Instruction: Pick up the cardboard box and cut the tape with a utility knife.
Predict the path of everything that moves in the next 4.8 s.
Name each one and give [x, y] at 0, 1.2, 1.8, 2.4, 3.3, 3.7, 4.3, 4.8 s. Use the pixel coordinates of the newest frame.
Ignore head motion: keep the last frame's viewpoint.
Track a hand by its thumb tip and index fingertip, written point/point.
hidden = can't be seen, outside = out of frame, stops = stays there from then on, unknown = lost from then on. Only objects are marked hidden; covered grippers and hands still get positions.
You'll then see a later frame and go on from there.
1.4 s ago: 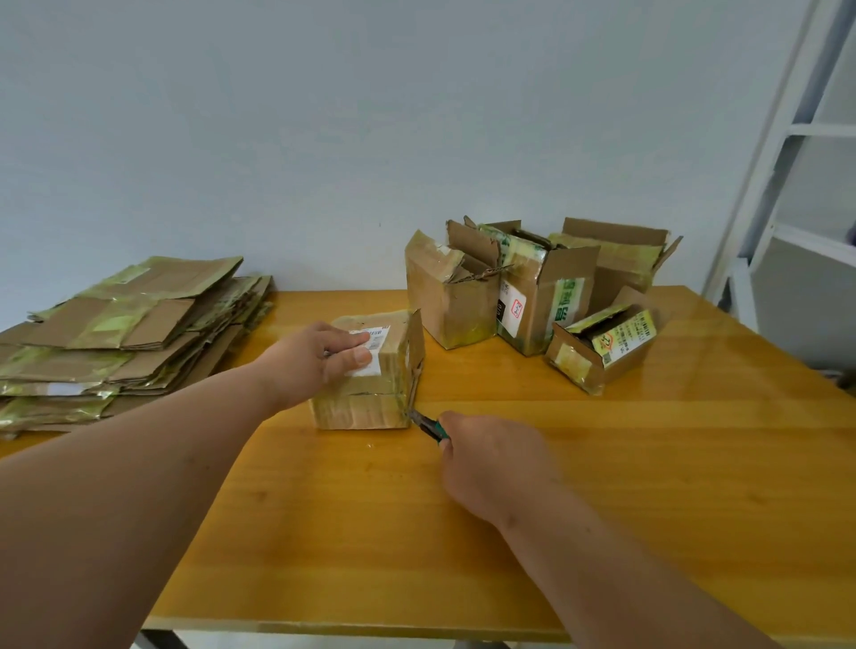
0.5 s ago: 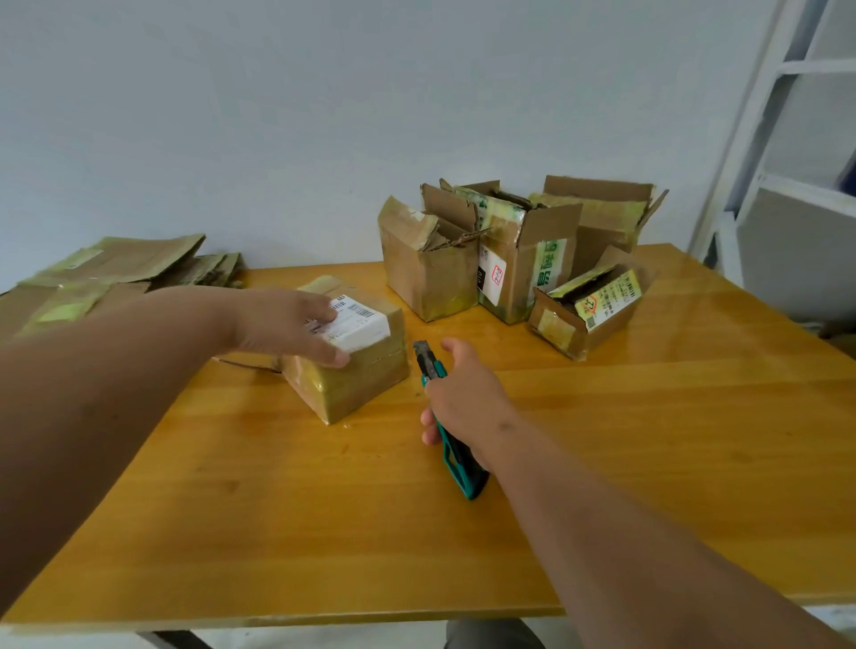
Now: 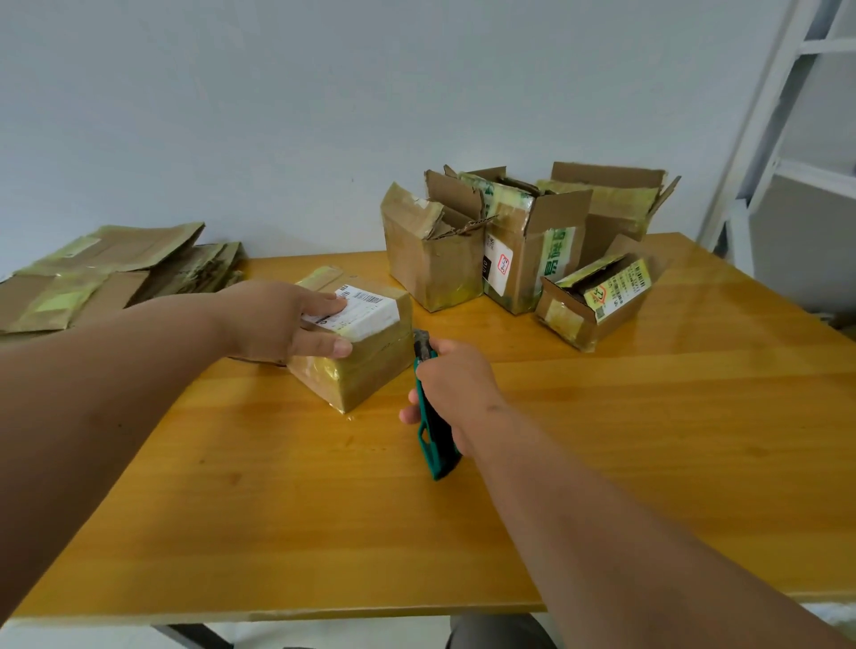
small cardboard box with white shipping label: [352, 340] [357, 343] [366, 343] [364, 341] [373, 347] [374, 353] [381, 357] [379, 361]
green and black utility knife: [433, 415] [419, 458] [444, 461] [475, 448] [460, 348] [454, 341] [458, 359] [468, 388]
left hand: [362, 348]/[350, 305] [355, 353]/[355, 305] [390, 343]/[365, 304] [367, 348]/[369, 300] [386, 295]/[395, 282] [389, 299]/[398, 281] [390, 306]/[398, 291] [390, 311]/[395, 293]
right hand: [426, 380]/[423, 344] [386, 427]/[388, 363] [409, 426]/[409, 363] [457, 409]/[447, 350] [452, 347]/[452, 281] [453, 345]/[446, 281] [473, 373]/[455, 309] [481, 403]/[460, 350]

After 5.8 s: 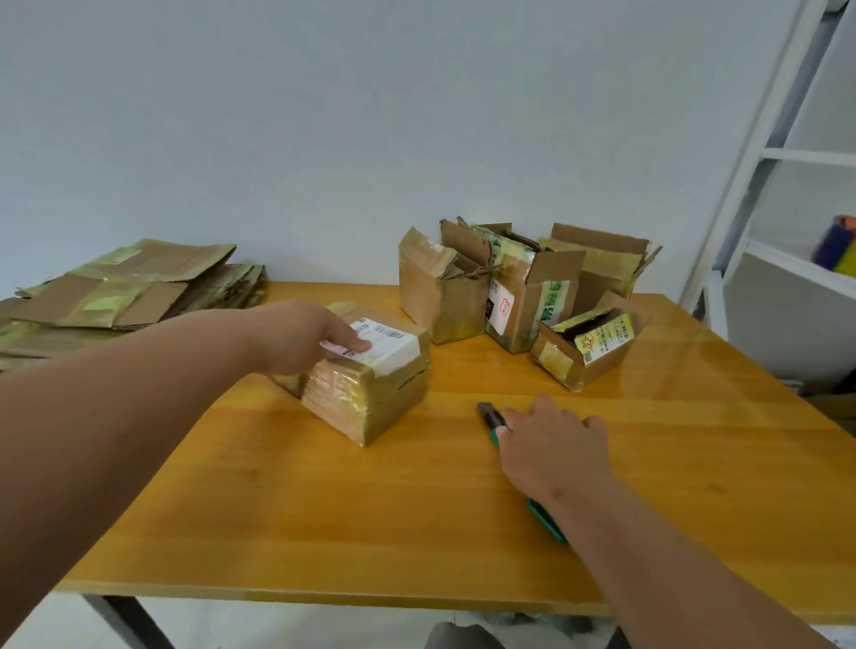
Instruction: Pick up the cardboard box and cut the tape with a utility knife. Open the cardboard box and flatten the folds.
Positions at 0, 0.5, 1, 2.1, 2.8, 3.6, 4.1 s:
green and black utility knife: [519, 468] [548, 461] stops
left hand: [327, 346]/[373, 348] [313, 368]/[349, 345] [348, 406]/[353, 345] [363, 392]/[347, 349] [360, 383]/[346, 348] [340, 391]/[339, 358] [355, 327]/[322, 299]
right hand: [501, 419]/[504, 405] [422, 401]/[432, 338] [375, 407]/[383, 335] [379, 387]/[386, 360] [377, 403]/[409, 335] [376, 424]/[420, 334] [365, 388]/[418, 317]

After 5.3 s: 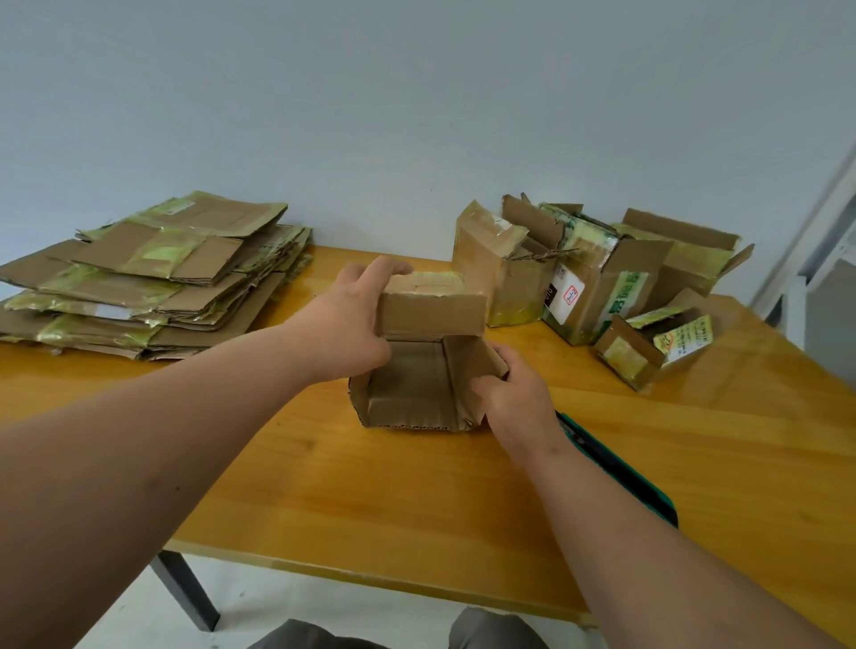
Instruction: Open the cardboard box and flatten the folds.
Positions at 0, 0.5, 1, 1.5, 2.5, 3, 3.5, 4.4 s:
small cardboard box with white shipping label: [425, 348] [444, 362] [440, 384] [440, 388] [397, 398] [393, 398] [397, 396] [402, 391]
left hand: [389, 346]/[408, 268] [357, 377]/[429, 327] [395, 421]/[415, 394] [435, 416]/[418, 382] [405, 381]/[392, 363] [422, 390]/[405, 346] [418, 395]/[407, 345] [414, 398]/[378, 345]
right hand: [476, 374]/[465, 345] [528, 339]/[487, 354] [466, 404]/[462, 379] [441, 420]/[454, 382] [447, 398]/[444, 408] [423, 382]/[440, 352] [426, 390]/[443, 354] [430, 399]/[447, 363]

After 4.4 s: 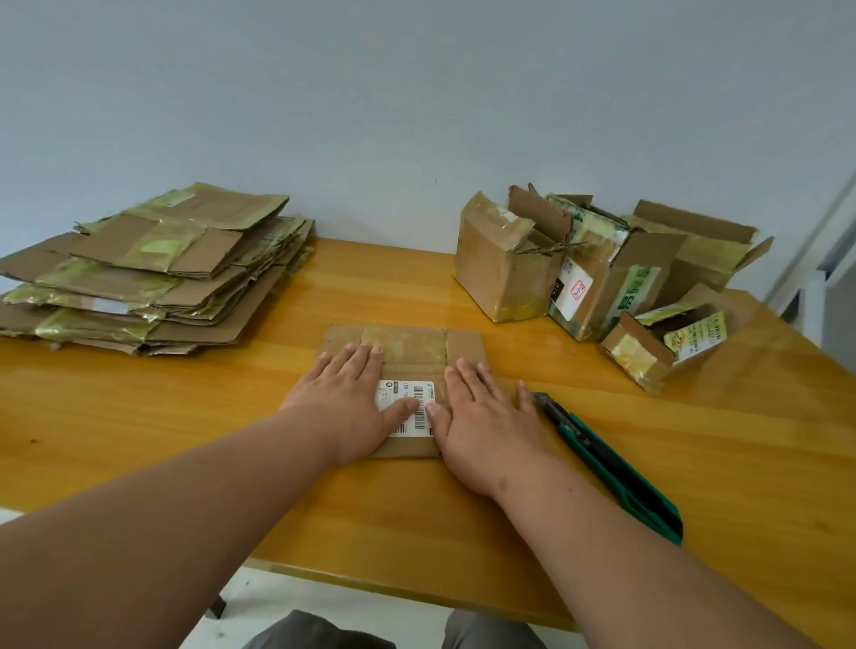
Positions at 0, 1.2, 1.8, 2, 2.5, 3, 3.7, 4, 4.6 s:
small cardboard box with white shipping label: [403, 388] [398, 410] [376, 400] [356, 384] [277, 312] [191, 203] [210, 237] [206, 244] [194, 223]
left hand: [415, 396]/[379, 341] [340, 412]/[318, 349] [312, 399]/[306, 363] [284, 355]/[287, 322] [200, 290]/[174, 233] [91, 182]/[81, 156] [160, 218]/[161, 206] [192, 249]/[162, 232] [188, 221]/[175, 192]
right hand: [431, 397]/[449, 360] [424, 428]/[450, 379] [427, 397]/[440, 353] [410, 382]/[417, 344] [323, 340]/[348, 292] [241, 246]/[278, 180] [207, 248]/[237, 230] [207, 262]/[220, 250] [266, 267]/[263, 249]

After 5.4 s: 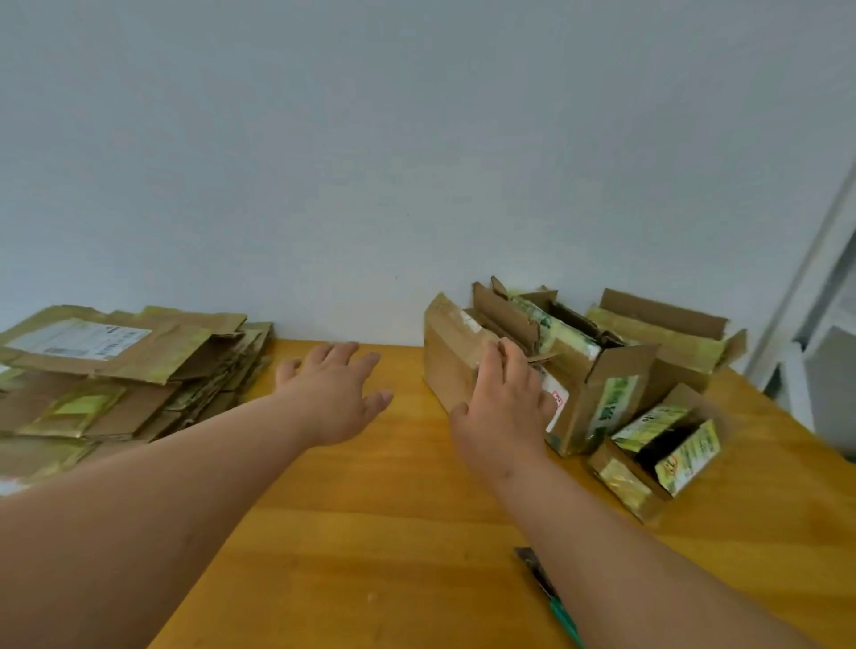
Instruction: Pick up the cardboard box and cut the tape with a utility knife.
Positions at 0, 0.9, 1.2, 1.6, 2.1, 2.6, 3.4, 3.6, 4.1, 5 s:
green and black utility knife: [560, 610] [560, 610] [560, 610] [560, 610] [560, 610] [578, 620] [494, 521] [490, 524] [483, 522] [486, 560]
plain cardboard box with yellow tape: [471, 355] [451, 389] [405, 416] [389, 480] [380, 524] [358, 481] [341, 473] stops
left hand: [392, 384]/[378, 345] [396, 397]/[383, 330] [371, 416]/[316, 330] [342, 444]/[295, 393] [429, 572]/[386, 468] [390, 515]/[393, 463] [393, 476]/[395, 440] [393, 473]/[391, 442] [393, 474]/[388, 451] [391, 486]/[389, 457]
right hand: [465, 398]/[491, 336] [474, 391]/[471, 386] [480, 397]/[481, 398] [492, 424]/[519, 386] [476, 494]/[462, 472] [543, 597]/[573, 587] [479, 503]/[478, 459] [476, 504]/[474, 459] [477, 504]/[479, 453] [479, 539]/[477, 487]

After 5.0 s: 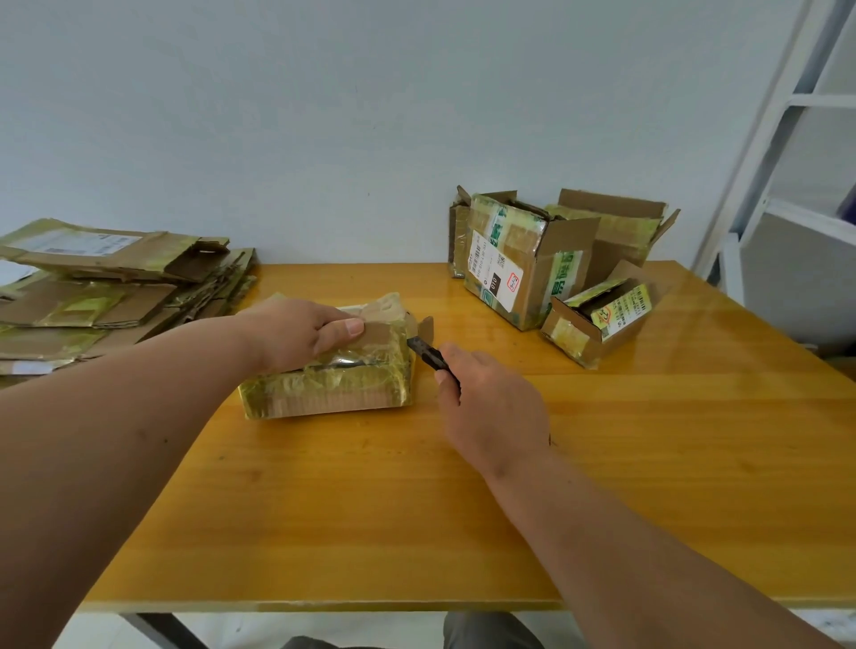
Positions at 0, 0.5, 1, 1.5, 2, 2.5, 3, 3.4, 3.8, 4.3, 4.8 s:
green and black utility knife: [444, 368] [443, 390] [437, 399] [437, 403] [439, 418] [442, 400] [439, 398] [435, 405] [434, 411] [492, 447] [443, 401]
left hand: [365, 320]/[366, 320] [365, 324]/[365, 327] [362, 340]/[367, 328] [360, 342]/[364, 328] [361, 346]/[365, 326] [361, 339]/[363, 325] stops
right hand: [441, 363]/[439, 331] [441, 386]/[440, 375] [439, 393]/[434, 375] [439, 399]/[434, 386] [447, 416]/[439, 409] [444, 392]/[441, 379] [444, 393]/[441, 376] [447, 406]/[441, 389] [448, 411]/[440, 399] [451, 421]/[439, 413] [447, 398]/[441, 394]

